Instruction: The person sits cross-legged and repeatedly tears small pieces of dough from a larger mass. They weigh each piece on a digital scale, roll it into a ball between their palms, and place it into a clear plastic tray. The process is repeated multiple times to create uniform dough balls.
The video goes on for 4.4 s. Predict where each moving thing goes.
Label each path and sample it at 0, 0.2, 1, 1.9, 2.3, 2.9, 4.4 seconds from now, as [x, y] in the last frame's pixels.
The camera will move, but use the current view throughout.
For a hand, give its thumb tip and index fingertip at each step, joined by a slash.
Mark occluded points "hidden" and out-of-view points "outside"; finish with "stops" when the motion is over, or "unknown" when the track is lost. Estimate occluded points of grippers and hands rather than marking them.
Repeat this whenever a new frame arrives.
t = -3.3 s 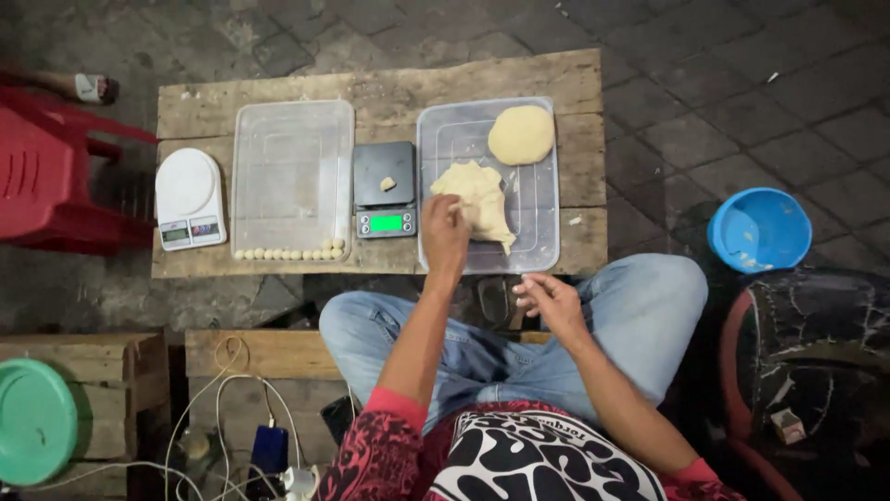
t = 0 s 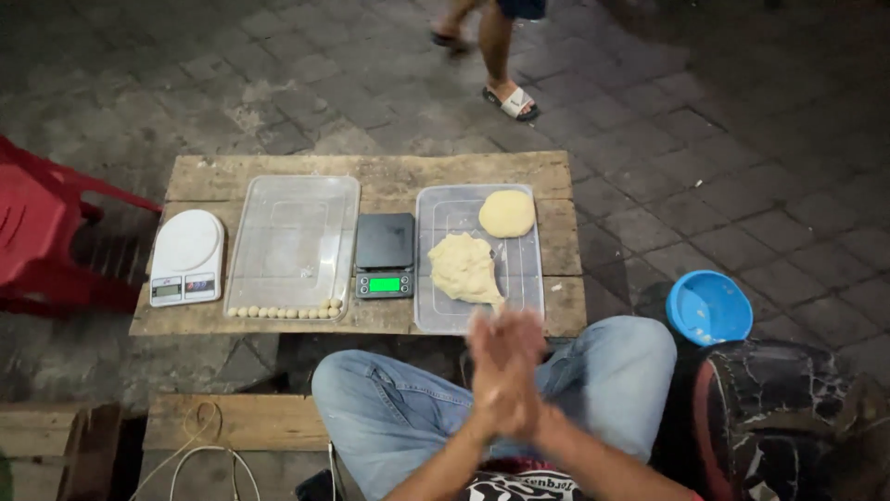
left hand: [501, 379]/[497, 341] [485, 336]/[503, 326] [472, 361]/[473, 322] [297, 309]/[310, 291] [300, 321]/[309, 305] [336, 328]/[330, 291] [503, 456]/[502, 436]
right hand: [508, 303]/[512, 281] [492, 378]/[490, 323] [460, 415]/[449, 352] [623, 307]/[645, 291] stops

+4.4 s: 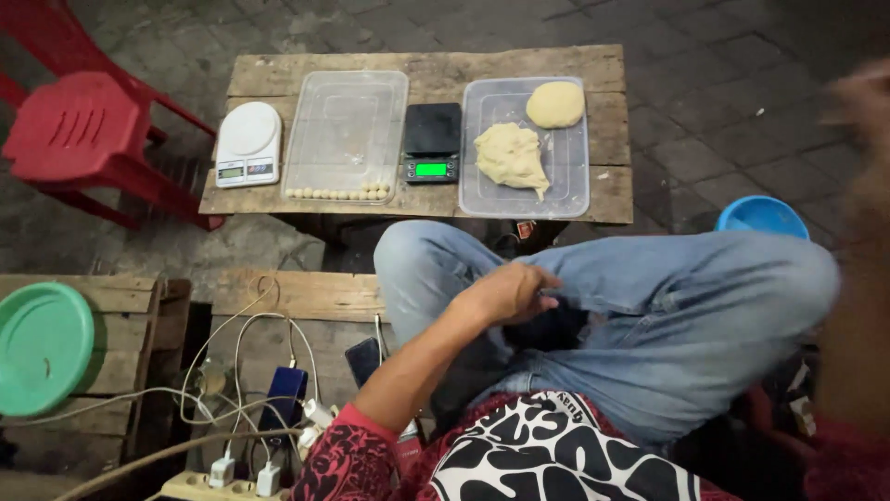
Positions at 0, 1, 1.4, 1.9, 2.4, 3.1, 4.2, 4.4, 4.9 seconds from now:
large pale lumpy dough mass: [510, 156] [504, 152] [497, 146] [483, 132] [481, 127] [499, 130] [509, 141] stops
left hand: [556, 302]/[554, 291] [538, 216]/[540, 220] [539, 221]/[541, 222] [534, 222]/[541, 224] [534, 220]/[538, 223] [529, 222]/[534, 224] [526, 217]/[530, 223] [531, 218]/[534, 219] [534, 213]/[535, 215]

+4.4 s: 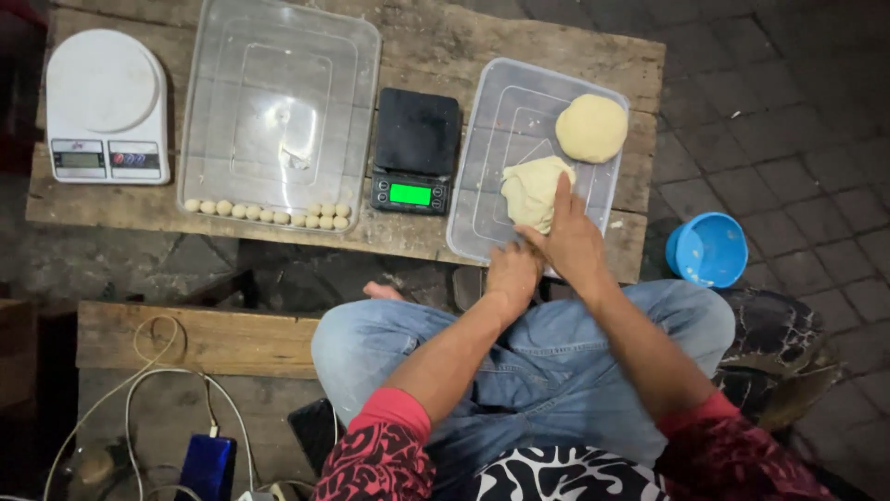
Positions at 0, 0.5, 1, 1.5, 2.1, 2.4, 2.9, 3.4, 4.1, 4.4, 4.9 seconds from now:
large pale lumpy dough mass: [537, 192] [533, 186] [543, 181] [532, 179] [516, 156] [529, 183] [526, 146] [559, 182] [625, 165] [526, 189] [520, 176]
right hand: [517, 231]/[563, 175] [531, 230]/[502, 172] [532, 218]/[579, 182] [514, 200]/[514, 157] [488, 158]/[508, 112] [516, 242]/[527, 179] [507, 131]/[526, 111] [559, 196]/[575, 164] [638, 156]/[659, 140] [547, 200]/[578, 160] [486, 178]/[512, 131]

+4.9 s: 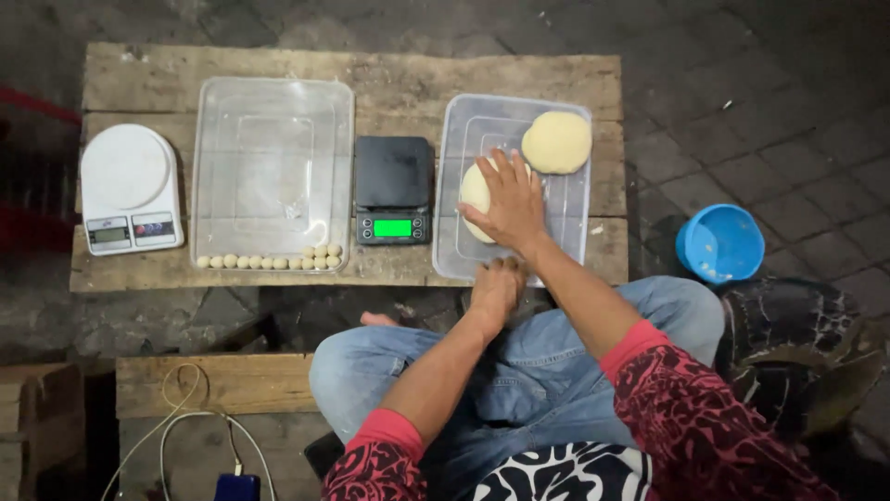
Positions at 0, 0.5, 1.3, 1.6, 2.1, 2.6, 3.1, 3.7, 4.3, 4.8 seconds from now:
small torn dough piece: hidden hidden hidden hidden [525, 200] [522, 194] [525, 196] [526, 195] [525, 196] [546, 198]
left hand: [515, 283]/[518, 279] [514, 286]/[519, 279] [496, 184]/[500, 175] [511, 193]/[513, 172] [523, 200]/[518, 176] [516, 205]/[515, 181] [512, 211]/[511, 180] [520, 198]/[518, 182] [516, 194]/[514, 187] [505, 192]/[507, 182]
right hand: [459, 205]/[476, 160] [490, 214]/[514, 175] [522, 204]/[534, 190] [526, 201]/[532, 189] [524, 199]/[526, 185] [522, 203]/[517, 173] [521, 199]/[519, 181] [518, 192]/[519, 182] [517, 193]/[519, 183] [548, 200]/[546, 187]

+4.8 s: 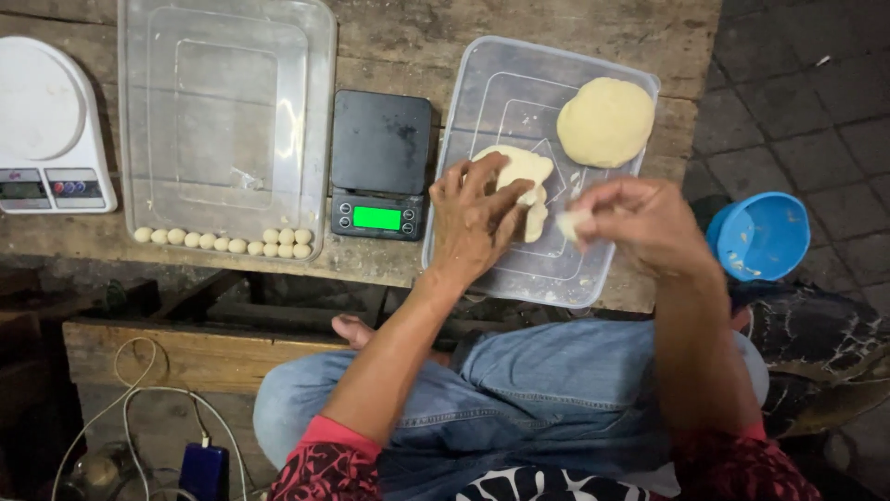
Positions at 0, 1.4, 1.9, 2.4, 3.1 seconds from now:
small torn dough piece: [573, 224] [378, 151] [378, 151] [382, 150] [436, 152]
left hand: [521, 206]/[526, 191] [339, 128]/[333, 108] [334, 130]/[329, 115] [364, 141]/[348, 127] [437, 162]/[428, 152]
right hand: [576, 233]/[576, 214] [607, 149]/[591, 141] [586, 157]/[588, 161] [578, 160]/[582, 165] [526, 195]/[535, 172]

